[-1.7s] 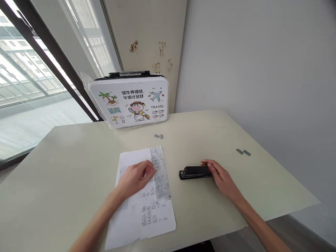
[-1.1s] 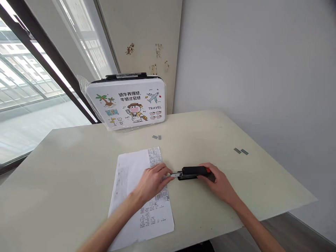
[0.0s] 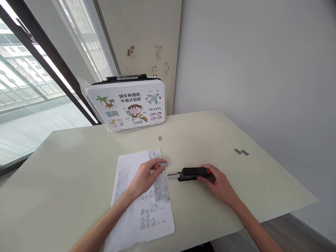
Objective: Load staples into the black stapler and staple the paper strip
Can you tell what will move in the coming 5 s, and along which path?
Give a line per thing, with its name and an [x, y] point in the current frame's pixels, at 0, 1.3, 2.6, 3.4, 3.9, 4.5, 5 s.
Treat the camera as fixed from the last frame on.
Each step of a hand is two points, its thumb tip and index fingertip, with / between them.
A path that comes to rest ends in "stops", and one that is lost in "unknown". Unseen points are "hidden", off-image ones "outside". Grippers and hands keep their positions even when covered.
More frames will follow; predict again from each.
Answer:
black stapler: [195, 174] [194, 174] [195, 184] [193, 194] [192, 193] [190, 194] [189, 195]
printed white paper: [140, 197] [140, 197] [137, 201] [146, 205] [157, 196] stops
longer strip of staples: [164, 165] [177, 177] hidden hidden hidden hidden hidden
left hand: [164, 165]/[166, 163] [176, 180]/[177, 178] outside/[159, 207] [154, 236]/[182, 211] [186, 240]/[190, 208] stops
right hand: [199, 176]/[199, 169] [200, 175]/[198, 170] [199, 186]/[196, 179] [185, 173]/[180, 170] [179, 176]/[176, 171] [176, 177]/[174, 169] [175, 179]/[173, 170]

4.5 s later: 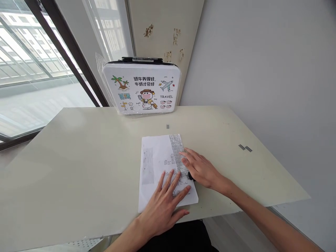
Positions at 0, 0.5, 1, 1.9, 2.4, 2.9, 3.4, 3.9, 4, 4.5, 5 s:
black stapler: [193, 176] [192, 176] [193, 176] [206, 172] [204, 173] [232, 170] [226, 164] [176, 146] [171, 145] stops
printed white paper: [166, 172] [166, 171] [166, 171] [166, 170] [164, 172] [190, 170] [216, 151] [218, 153] stops
right hand: [183, 160]/[179, 153] [181, 161]/[178, 154] [180, 162]/[178, 155] [179, 162]/[176, 151] [205, 176]/[201, 169] [233, 174]/[233, 167] [227, 166]/[227, 160] [177, 148]/[174, 142] [171, 146]/[168, 141] [183, 137]/[176, 138] [171, 148]/[171, 144]

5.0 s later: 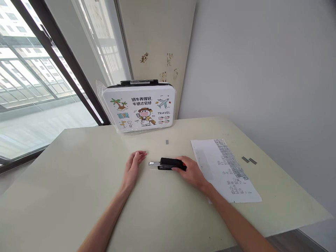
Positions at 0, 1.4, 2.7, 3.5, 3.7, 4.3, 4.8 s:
black stapler: [172, 165] [172, 156] [151, 146] stops
printed white paper: [223, 169] [223, 169] [223, 169] [223, 169] [223, 169] [223, 169] [214, 177]
longer strip of staples: [155, 164] [151, 163] [172, 164] [237, 166] [251, 167] stops
left hand: [138, 152]/[144, 153] [155, 164]/[156, 153] [154, 159]/[168, 163] [155, 161]/[157, 168] [148, 162]/[142, 171] [145, 164]/[139, 172] [145, 165]/[139, 172]
right hand: [173, 167]/[173, 162] [173, 160]/[173, 153] [174, 163]/[171, 164] [237, 168]/[234, 165] [200, 178]/[196, 180] [179, 180]/[175, 182] [207, 178]/[206, 161]

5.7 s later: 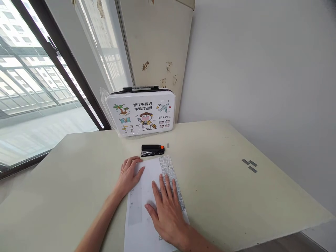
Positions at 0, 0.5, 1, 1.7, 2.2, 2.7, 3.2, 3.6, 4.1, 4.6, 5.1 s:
black stapler: [153, 150] [153, 150] [153, 150] [153, 150] [153, 150] [168, 150] [191, 166] [190, 169] [190, 169] [197, 169] [197, 169]
printed white paper: [156, 206] [155, 200] [155, 200] [155, 200] [155, 200] [155, 200] [156, 198] [149, 198] stops
left hand: [143, 167]/[143, 163] [128, 162]/[129, 158] [124, 168]/[131, 159] [125, 167]/[132, 158] [142, 152]/[141, 146] [167, 152]/[165, 148] [183, 179]/[176, 155] [174, 185]/[171, 159] [181, 172]/[181, 166] [178, 174]/[176, 170] [172, 143]/[168, 144]
right hand: [147, 206]/[152, 182] [191, 161]/[189, 153] [193, 161]/[189, 154] [193, 161]/[188, 154] [193, 160]/[188, 154] [192, 161]/[188, 151] [192, 168]/[190, 163] [190, 171]/[188, 166] [201, 157]/[193, 159] [198, 171]/[197, 167] [200, 172]/[199, 167]

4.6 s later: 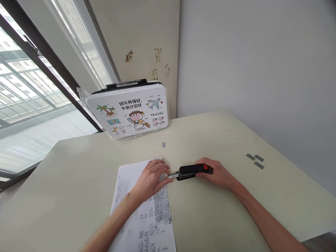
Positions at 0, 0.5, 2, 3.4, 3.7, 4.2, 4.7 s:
short strip of staples: [164, 145] [164, 143] [176, 173] stops
left hand: [173, 179]/[171, 174] [167, 143]/[163, 144] [173, 173]/[173, 177] [177, 174]/[175, 176] [175, 172]/[177, 172] [175, 174]/[176, 173] [175, 176]/[174, 173]

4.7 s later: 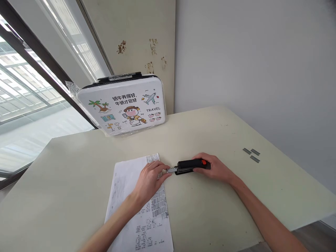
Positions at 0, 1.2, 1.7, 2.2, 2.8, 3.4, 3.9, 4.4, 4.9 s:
black stapler: [192, 167] [191, 168] [192, 188] [192, 198] [188, 199] [187, 199] [198, 192] [199, 192] [193, 196]
printed white paper: [139, 204] [139, 204] [130, 229] [146, 211] [154, 197] [154, 197] [155, 196] [154, 197] [143, 204]
left hand: [171, 172]/[170, 169] [163, 185]/[165, 175] outside/[151, 241] outside/[172, 229] [155, 231]/[182, 215] unknown
right hand: [194, 169]/[192, 163] [193, 170]/[191, 165] [194, 191]/[191, 183] [191, 181]/[184, 175] [171, 177]/[172, 172] [170, 179]/[173, 170] [171, 181]/[171, 169] [170, 180]/[168, 166] [197, 202]/[192, 192]

